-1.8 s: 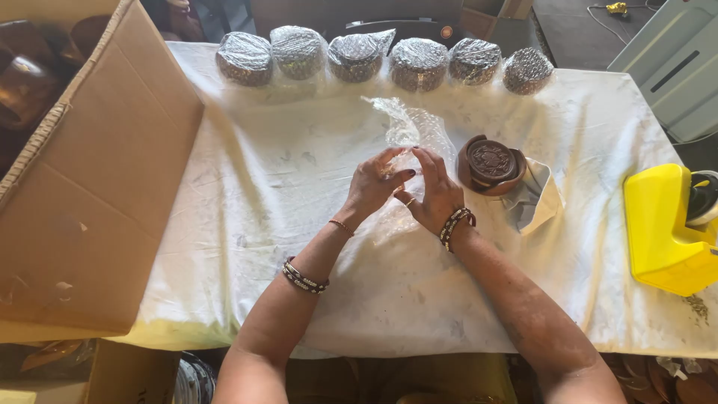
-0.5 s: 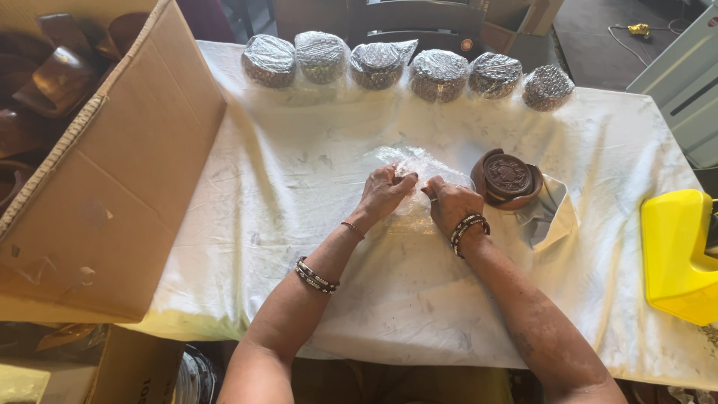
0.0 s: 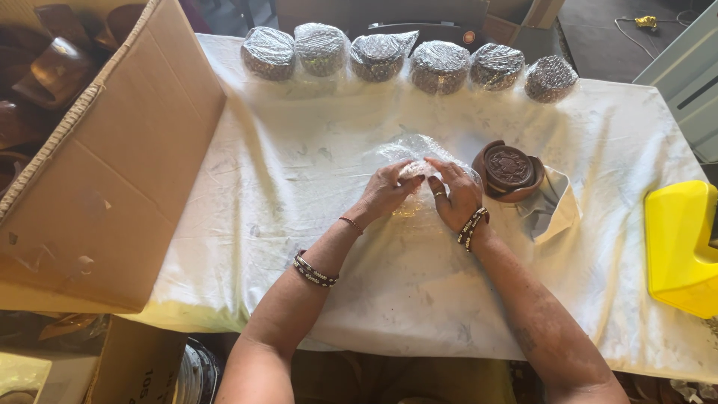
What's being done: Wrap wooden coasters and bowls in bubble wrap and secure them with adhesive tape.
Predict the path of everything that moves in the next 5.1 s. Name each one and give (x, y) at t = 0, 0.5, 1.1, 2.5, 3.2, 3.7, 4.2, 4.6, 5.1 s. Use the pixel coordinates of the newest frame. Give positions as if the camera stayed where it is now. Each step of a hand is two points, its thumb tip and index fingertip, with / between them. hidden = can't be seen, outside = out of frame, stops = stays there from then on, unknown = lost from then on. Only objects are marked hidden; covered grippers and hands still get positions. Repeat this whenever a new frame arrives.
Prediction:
clear bubble wrap sheet: (417, 168) (429, 175) (417, 177) (399, 170) (399, 170) (371, 184) (371, 184) (371, 184) (382, 174)
blue-handled scissors: hidden hidden hidden (338, 144) (345, 135) (426, 179) (419, 180) (420, 181) (450, 155)
left hand: (422, 179)/(417, 162) (423, 179)/(420, 181) (393, 159)/(385, 141) (330, 142)/(332, 133) (343, 141)/(337, 134) (409, 174)/(414, 175) (411, 175)/(409, 174) (411, 178)/(412, 168) (395, 177)/(379, 146)
right hand: (434, 178)/(428, 156) (445, 165)/(452, 171) (460, 161)/(468, 149) (407, 209)/(426, 170) (409, 207)/(426, 171) (429, 182)/(427, 165) (432, 186)/(428, 172) (426, 203)/(418, 171) (444, 177)/(455, 153)

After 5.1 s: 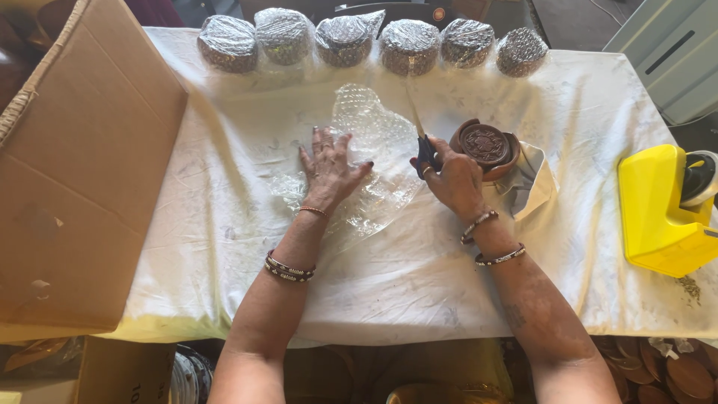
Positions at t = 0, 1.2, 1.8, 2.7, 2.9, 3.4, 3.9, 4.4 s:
clear bubble wrap sheet: (357, 164) (350, 187) (350, 187) (324, 173) (309, 168) (302, 167) (306, 172) (309, 162)
blue-handled scissors: (423, 139) (392, 159) (396, 157) (423, 145) (420, 150) (416, 154) stops
left hand: (371, 166)/(351, 135) (353, 130)/(352, 119) (361, 137)/(361, 128) (378, 175)/(360, 144) (356, 159)/(326, 134) (370, 169)/(365, 145) (362, 158)/(364, 144) (363, 158)/(364, 144)
right hand: (419, 162)/(428, 136) (392, 186)/(399, 151) (401, 177)/(403, 150) (422, 168)/(439, 157) (420, 174)/(434, 167) (423, 176)/(418, 166) (372, 173)/(373, 178) (372, 147)/(374, 150)

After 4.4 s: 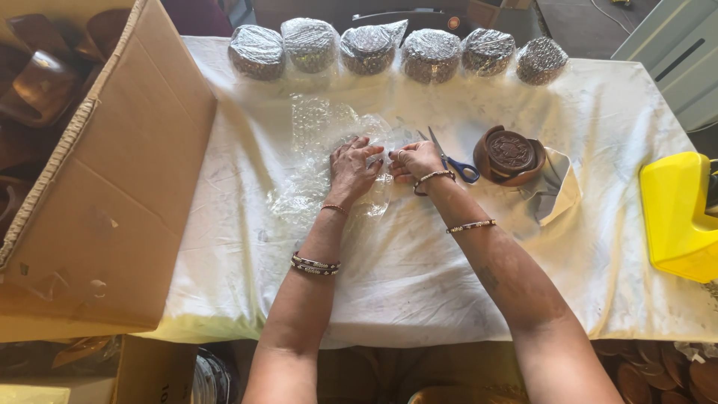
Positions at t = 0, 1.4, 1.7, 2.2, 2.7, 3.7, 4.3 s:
clear bubble wrap sheet: (329, 166) (326, 169) (332, 176) (345, 173) stops
blue-handled scissors: (445, 159) (445, 159) (445, 159) (445, 159) (439, 161) (441, 161) (517, 206)
left hand: (382, 162)/(382, 148) (380, 164)/(379, 152) (394, 170)/(393, 157) (408, 191)/(412, 159) (404, 187)/(403, 163) (404, 182)/(399, 158) (404, 181)/(401, 157)
right hand: (390, 151)/(392, 154) (449, 152)/(460, 132) (470, 161)/(501, 130) (409, 168)/(424, 126) (433, 177)/(438, 158) (428, 182)/(432, 162) (522, 236)/(520, 210)

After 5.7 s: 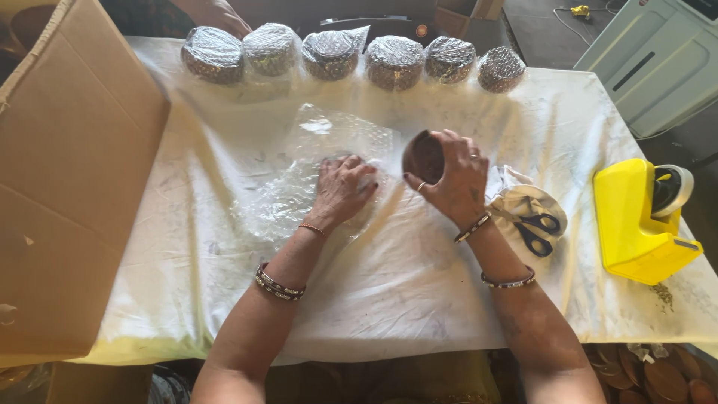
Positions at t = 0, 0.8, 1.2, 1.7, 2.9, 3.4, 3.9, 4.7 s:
clear bubble wrap sheet: (319, 175) (318, 180) (318, 180) (319, 172) (358, 188) (357, 179) (377, 192) (370, 210)
round wooden coaster set in holder: (431, 160) (397, 175) (403, 176) (422, 170) (429, 165) (427, 162) (410, 163) (383, 184)
left hand: (377, 190)/(371, 168) (383, 178)/(378, 145) (383, 172)/(379, 149) (361, 203)/(359, 168) (368, 218)/(359, 181) (366, 222)/(363, 187) (445, 272)/(446, 234) (346, 147)/(346, 139)
right hand: (411, 177)/(437, 133) (409, 169)/(428, 141) (413, 169)/(415, 156) (432, 161)/(432, 154) (440, 155)/(444, 151) (439, 154)/(443, 150) (424, 159)/(431, 140) (385, 206)/(374, 173)

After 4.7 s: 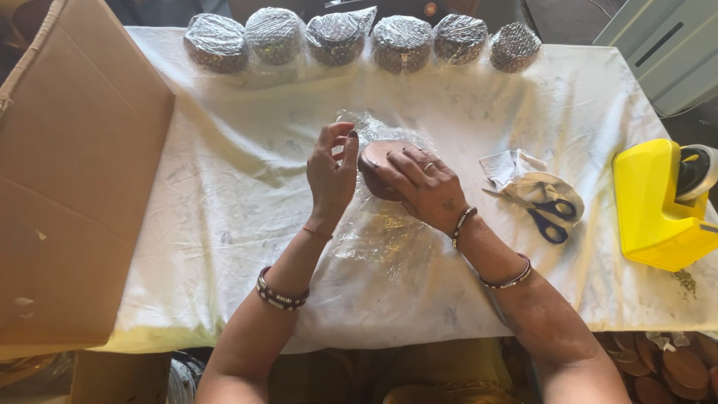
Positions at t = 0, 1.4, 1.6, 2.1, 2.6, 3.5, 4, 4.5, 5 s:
clear bubble wrap sheet: (379, 196) (378, 187) (373, 182) (378, 181) (378, 181) (398, 188) (404, 188) (401, 192) (384, 183)
left hand: (354, 133)/(353, 125) (347, 189)/(337, 151) (353, 210)/(346, 161) (333, 171)/(298, 161) (314, 186)/(302, 182) (394, 169)/(400, 153) (396, 179)/(402, 171) (395, 179)/(401, 170) (398, 181)/(398, 145)
right hand: (394, 192)/(383, 159) (413, 204)/(388, 176) (430, 183)/(402, 173) (396, 193)/(401, 172) (395, 193)/(402, 171) (398, 201)/(403, 137) (460, 140)/(459, 142) (472, 203)/(491, 209) (406, 150)/(403, 161)

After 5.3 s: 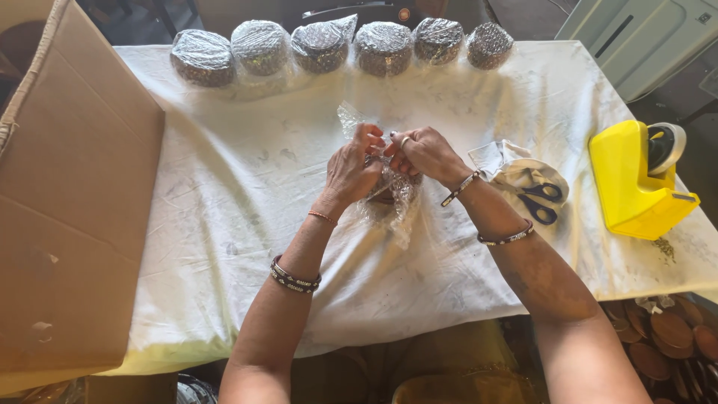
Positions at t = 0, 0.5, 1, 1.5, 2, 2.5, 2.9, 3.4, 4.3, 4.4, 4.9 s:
clear bubble wrap sheet: (381, 177) (384, 176) (394, 178) (405, 185) (399, 186) (395, 179) (393, 173) (399, 173) (389, 174) stops
left hand: (376, 163)/(377, 131) (343, 129)/(326, 122) (377, 116)/(380, 120) (383, 182)/(393, 171) (374, 187)/(392, 173) (372, 183)/(391, 171) (386, 182)/(391, 174) (397, 192)/(381, 138) (388, 181)/(364, 157) (390, 181)/(363, 157) (393, 191)/(356, 136)
right hand: (395, 136)/(387, 155) (388, 173)/(384, 161) (400, 178)/(385, 162) (404, 172)/(404, 152) (435, 207)/(414, 183) (398, 212)/(390, 205) (397, 182)/(402, 174) (399, 171)/(405, 168) (390, 168)/(393, 150) (392, 169)/(393, 150) (390, 180)/(393, 144)

